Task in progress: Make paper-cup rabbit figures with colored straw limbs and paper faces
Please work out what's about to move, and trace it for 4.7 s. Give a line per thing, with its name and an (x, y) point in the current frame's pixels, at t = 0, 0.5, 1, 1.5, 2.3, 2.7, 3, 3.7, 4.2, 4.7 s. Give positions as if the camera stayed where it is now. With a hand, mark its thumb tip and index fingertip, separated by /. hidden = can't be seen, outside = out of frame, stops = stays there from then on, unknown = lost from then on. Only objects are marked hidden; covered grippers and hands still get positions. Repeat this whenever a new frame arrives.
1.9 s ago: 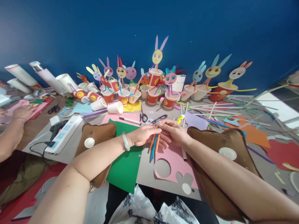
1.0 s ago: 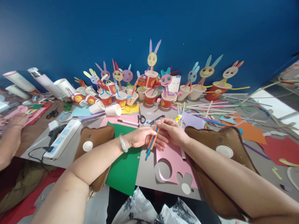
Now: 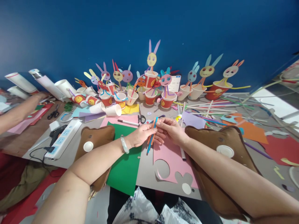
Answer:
bundle of blue and orange straws: (151, 136) (152, 135) (151, 134) (149, 130) (151, 133) (153, 136) (154, 139) (153, 143) stops
left hand: (161, 128)/(164, 131) (161, 127)/(163, 130) (158, 125)/(161, 128) (154, 121)/(158, 123) (157, 124)/(161, 126) (160, 127)/(163, 130) (160, 128)/(164, 130) (161, 130)/(164, 134) (160, 128)/(164, 131) (161, 130)/(165, 133)
right hand: (157, 123)/(160, 125) (157, 123)/(159, 125) (160, 118)/(162, 122) (157, 129)/(156, 130) (157, 120)/(156, 122) (156, 122)/(155, 115) (156, 123)/(154, 119) (158, 121)/(153, 122) (157, 123)/(155, 123) (156, 124)/(156, 126)

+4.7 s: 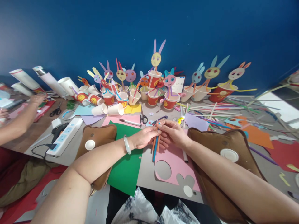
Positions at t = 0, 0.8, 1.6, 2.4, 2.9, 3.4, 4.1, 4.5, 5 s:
right hand: (158, 124)/(158, 126) (158, 123)/(159, 126) (158, 124)/(158, 126) (161, 123)/(160, 125) (159, 123)/(159, 126) (164, 117)/(163, 123) (159, 124)/(160, 125) stops

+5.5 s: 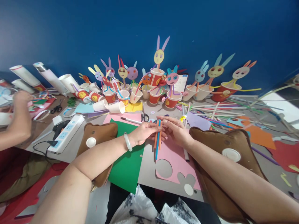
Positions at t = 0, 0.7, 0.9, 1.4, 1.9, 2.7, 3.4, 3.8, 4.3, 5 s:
bundle of blue and orange straws: (158, 139) (158, 140) (157, 140) (156, 139) (155, 139) (141, 115) (142, 115) (150, 129) (153, 138) (153, 140)
left hand: (166, 126)/(167, 132) (166, 129)/(166, 132) (165, 128)/(167, 132) (167, 125)/(165, 132) (167, 126)/(164, 132) (144, 103)/(144, 106) (144, 103)/(145, 106) (155, 118)/(157, 119) (161, 129)/(162, 131) (162, 131)/(162, 133)
right hand: (163, 121)/(158, 120) (159, 123)/(162, 127) (160, 122)/(162, 126) (159, 122)/(162, 126) (161, 120)/(162, 125) (152, 135)/(149, 131) (154, 131)/(152, 131) (165, 117)/(166, 121) (169, 120)/(172, 123) (248, 182)/(242, 180)

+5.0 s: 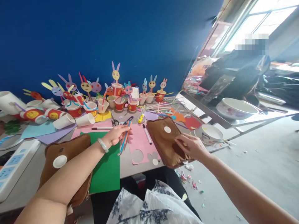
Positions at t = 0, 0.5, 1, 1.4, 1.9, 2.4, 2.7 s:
right hand: (177, 140)/(175, 141) (183, 122)/(181, 120) (174, 116)/(172, 116) (178, 113)/(175, 114) (177, 117)/(172, 114) (176, 118)/(174, 119) (174, 118)/(172, 118)

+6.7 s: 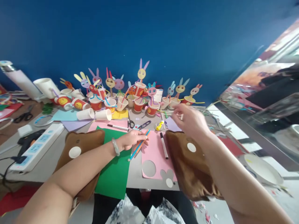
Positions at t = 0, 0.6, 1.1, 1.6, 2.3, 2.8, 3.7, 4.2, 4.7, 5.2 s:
bundle of blue and orange straws: (139, 146) (141, 144) (141, 145) (141, 146) (142, 145) (141, 145) (146, 151) (146, 151) (146, 151) (143, 150)
left hand: (150, 137)/(147, 141) (152, 136)/(150, 142) (151, 137)/(149, 143) (152, 138)/(149, 143) (152, 137)/(150, 143) (151, 136)/(149, 142) (156, 143)/(152, 146) (155, 142)/(154, 149) (157, 143)/(155, 149) (154, 143)/(151, 146)

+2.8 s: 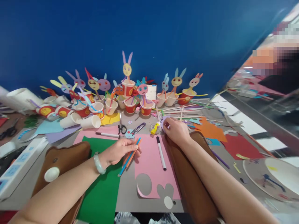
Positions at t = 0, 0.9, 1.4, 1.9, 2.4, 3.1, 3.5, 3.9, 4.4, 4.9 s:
bundle of blue and orange straws: (130, 157) (136, 164) (136, 164) (135, 165) (134, 163) (134, 162) (135, 161) (134, 162) (135, 162) (132, 157)
small yellow glue bottle: (155, 128) (155, 128) (155, 128) (155, 128) (155, 128) (148, 131) (129, 126) (113, 131) stops
left hand: (141, 146)/(141, 152) (147, 154)/(145, 156) (147, 152)/(148, 159) (148, 154)/(148, 160) (146, 153)/(144, 156) (144, 155)/(143, 154) (144, 155)/(143, 154) (143, 156)/(143, 155) (144, 154)/(143, 155) (141, 149)/(140, 150)
right hand: (166, 125)/(164, 125) (139, 148)/(143, 148) (140, 147)/(143, 148) (140, 149)/(144, 150) (142, 139)/(142, 136) (157, 126)/(155, 129) (142, 127)/(143, 130) (150, 124)/(142, 120) (155, 131)/(153, 123) (151, 129)/(152, 120)

